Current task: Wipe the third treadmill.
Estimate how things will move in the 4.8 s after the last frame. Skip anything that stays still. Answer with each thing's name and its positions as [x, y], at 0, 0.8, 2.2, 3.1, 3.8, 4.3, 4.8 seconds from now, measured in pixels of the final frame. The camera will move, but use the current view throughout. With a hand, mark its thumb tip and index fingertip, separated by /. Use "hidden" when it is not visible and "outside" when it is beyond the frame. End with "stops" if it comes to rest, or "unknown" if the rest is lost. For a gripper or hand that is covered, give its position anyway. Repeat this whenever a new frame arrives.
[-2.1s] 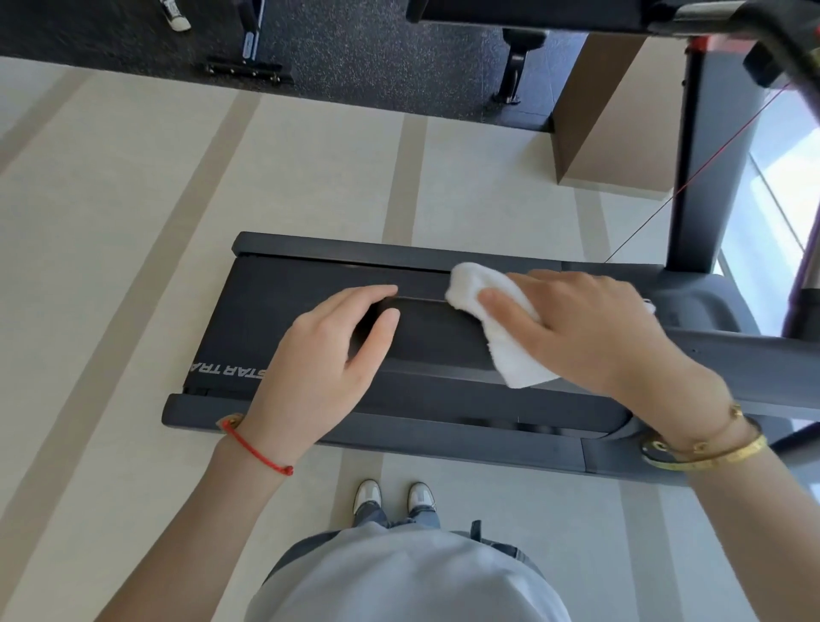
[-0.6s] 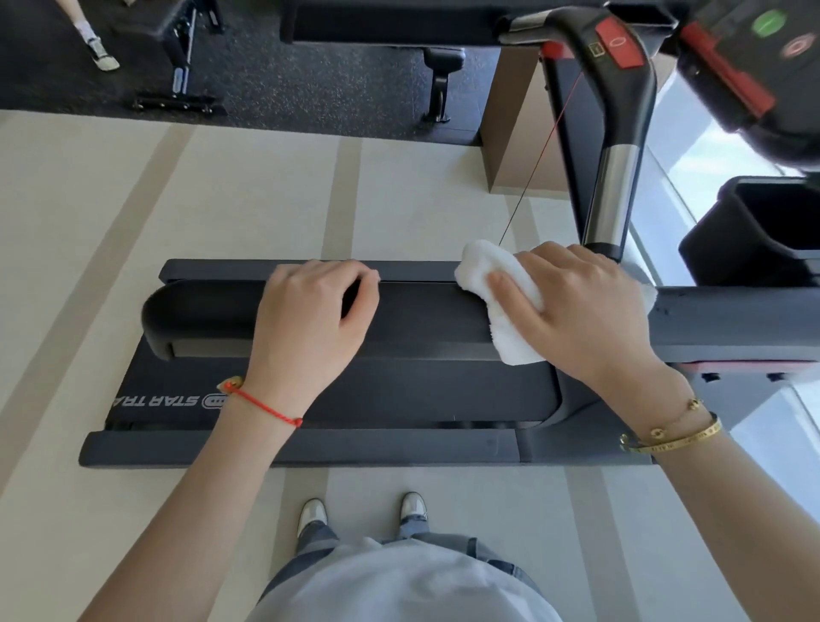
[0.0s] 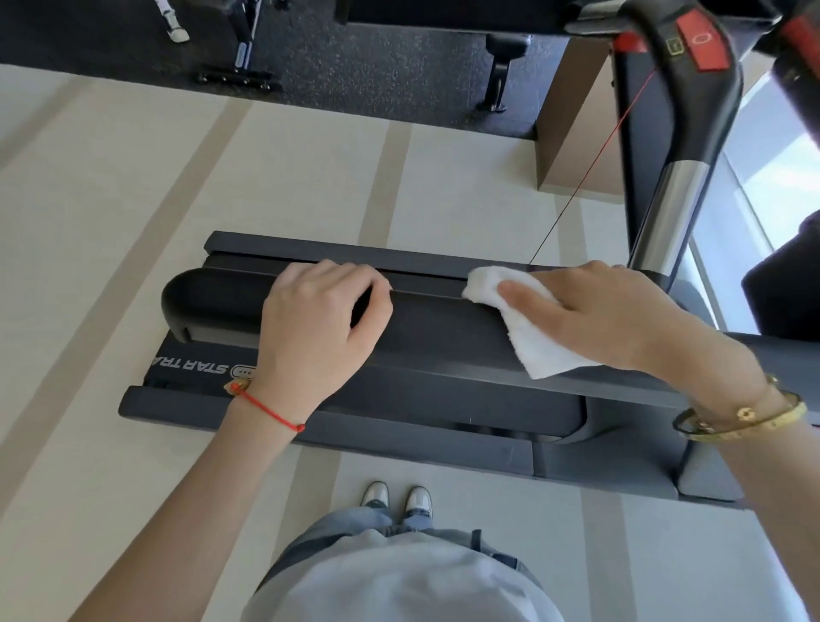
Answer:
white cleaning cloth: [528, 321] [511, 328] [762, 361] [613, 339] [334, 295] [273, 290] [318, 299]
left hand: [371, 274]/[377, 294] [447, 287]/[438, 313] [662, 314]/[655, 328] [504, 299]/[498, 315] [246, 262]/[262, 280] [197, 265]/[223, 270] [253, 263]/[247, 298]
right hand: [502, 280]/[515, 306] [501, 322]/[533, 291] [782, 343]/[778, 351] [621, 317]/[635, 321] [303, 273]/[339, 285] [250, 283]/[291, 265] [298, 292]/[353, 280]

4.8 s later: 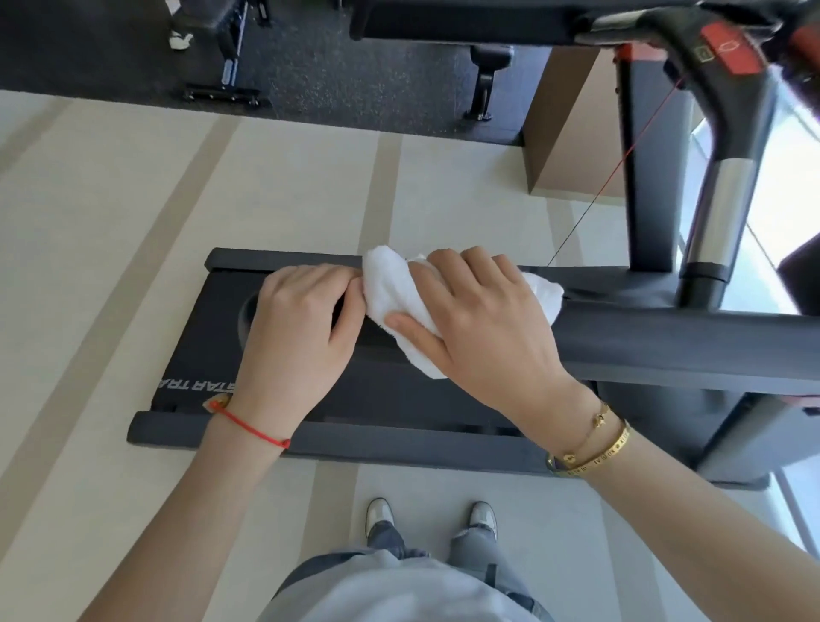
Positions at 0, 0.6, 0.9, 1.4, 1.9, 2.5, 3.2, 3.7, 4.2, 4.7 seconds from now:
white cleaning cloth: [410, 305] [686, 327] outside outside outside outside outside outside outside outside
left hand: [344, 273]/[343, 308] [611, 299]/[606, 311] [781, 311]/[764, 318] outside outside outside outside outside outside outside
right hand: [397, 299]/[437, 285] [688, 317]/[716, 297] outside outside outside outside outside outside outside outside

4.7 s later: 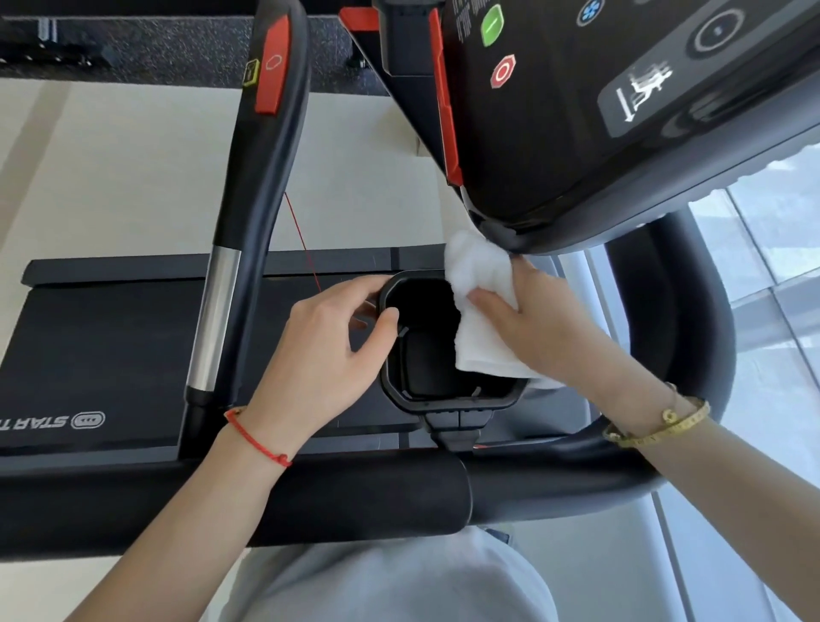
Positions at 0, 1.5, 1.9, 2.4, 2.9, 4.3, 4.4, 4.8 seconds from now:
white cleaning cloth: [487, 308] [444, 312] [453, 308] [473, 310] [479, 346] [471, 385] [478, 374] [485, 361]
left hand: [392, 309]/[407, 279] [392, 311]/[404, 283] [387, 310]/[398, 294] [389, 305]/[401, 299] [388, 307]/[402, 291] [381, 307]/[390, 294] stops
right hand: [475, 282]/[496, 263] [471, 320]/[447, 260] [474, 312]/[455, 270] [470, 309]/[467, 249] [470, 371]/[472, 296] [445, 407]/[436, 381] [463, 401]/[447, 374] [473, 372]/[491, 351]

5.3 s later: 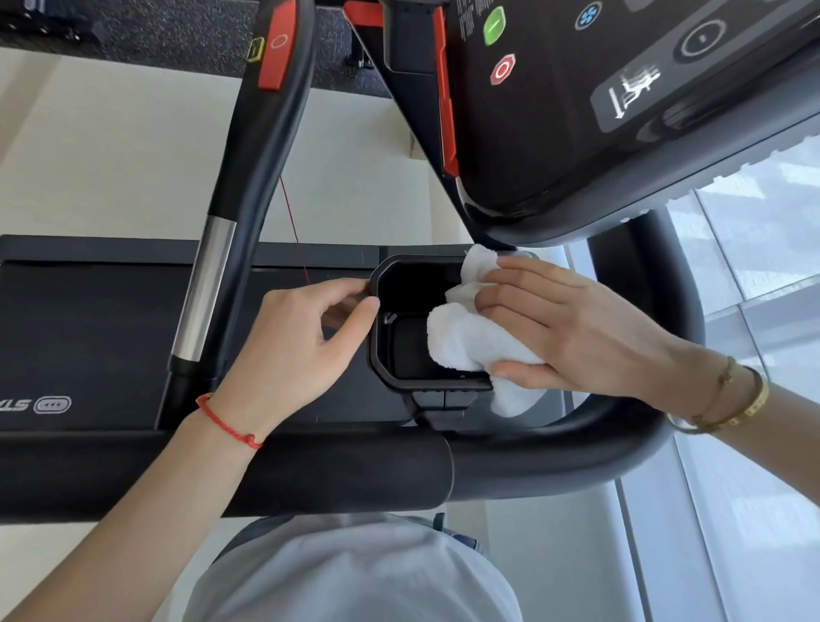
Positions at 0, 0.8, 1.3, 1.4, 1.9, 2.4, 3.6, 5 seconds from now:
white cleaning cloth: [480, 333] [479, 352] [471, 350] [468, 348] [465, 369] [459, 370] [402, 286] [449, 301]
right hand: [479, 348]/[484, 300] [477, 364]/[471, 336] [407, 345]/[432, 341] [407, 348]/[425, 347] [411, 373]/[406, 375] [396, 376]/[383, 353] [400, 278]/[390, 240] [454, 307]/[454, 249]

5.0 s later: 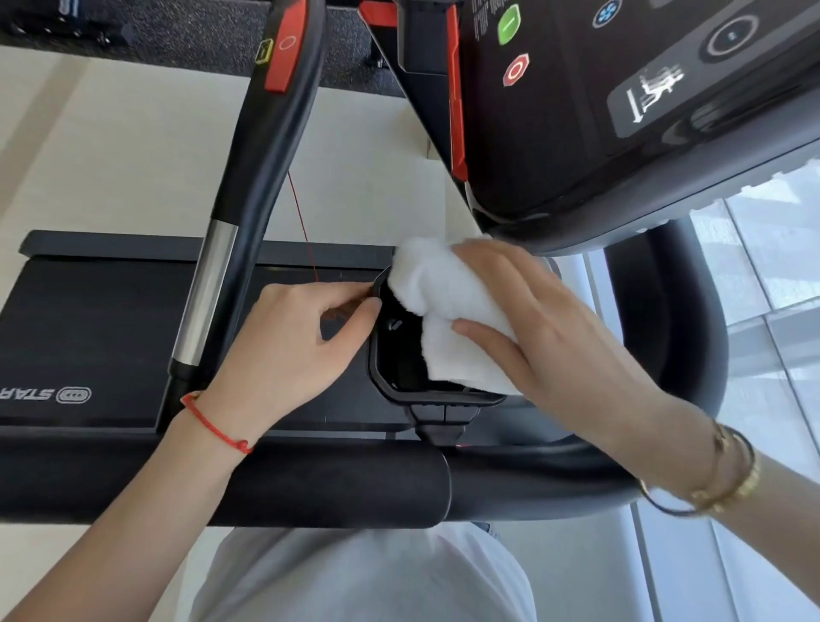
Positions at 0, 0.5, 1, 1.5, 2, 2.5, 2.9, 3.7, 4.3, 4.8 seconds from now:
white cleaning cloth: [451, 310] [400, 322] [416, 301] [465, 305] [471, 323] [441, 349] [429, 354] [431, 362] [447, 353] [442, 369]
left hand: [378, 301]/[391, 294] [331, 315]/[350, 291] [354, 298]/[354, 252] [405, 300]/[400, 251] [398, 314]/[400, 257] [393, 296]/[398, 248] [390, 304]/[395, 253] [390, 306]/[395, 247] [389, 307]/[396, 251] [383, 300]/[397, 252]
right hand: [456, 317]/[458, 256] [388, 316]/[356, 287] [420, 285]/[422, 253] [463, 284]/[474, 245] [479, 343]/[460, 269] [429, 358]/[425, 337] [429, 364]/[415, 345] [450, 366]/[450, 366] [449, 357]/[429, 325] [448, 388]/[428, 354]

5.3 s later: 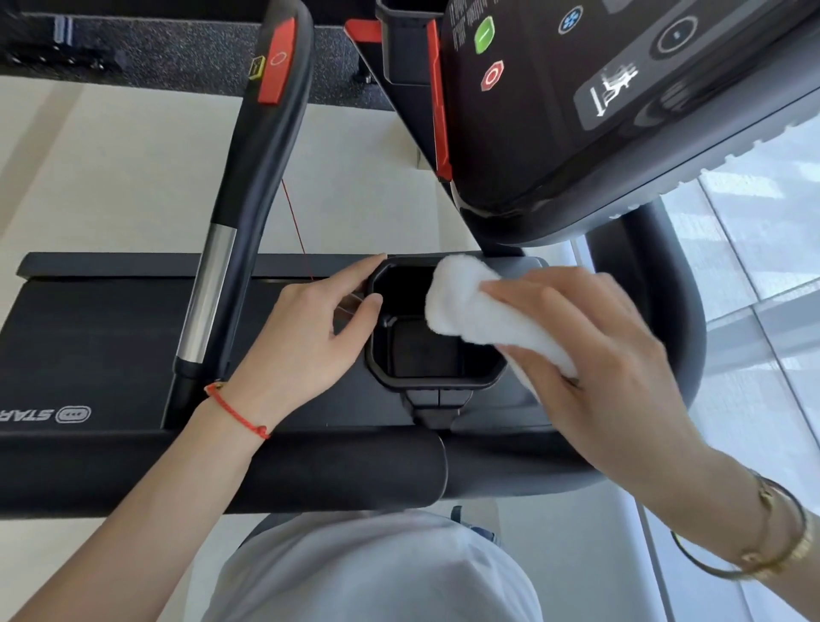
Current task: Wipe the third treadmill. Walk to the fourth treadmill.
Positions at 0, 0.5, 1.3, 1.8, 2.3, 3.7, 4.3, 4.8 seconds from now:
white cleaning cloth: [489, 315] [476, 278] [472, 345] [361, 450] [83, 526] outside outside outside
left hand: [377, 295]/[392, 248] [378, 297]/[391, 251] [368, 351]/[372, 293] [221, 468]/[238, 412] outside outside outside outside
right hand: [516, 330]/[499, 288] [469, 286]/[471, 241] [473, 358]/[465, 310] [364, 476]/[357, 406] [74, 545]/[41, 491] outside outside outside

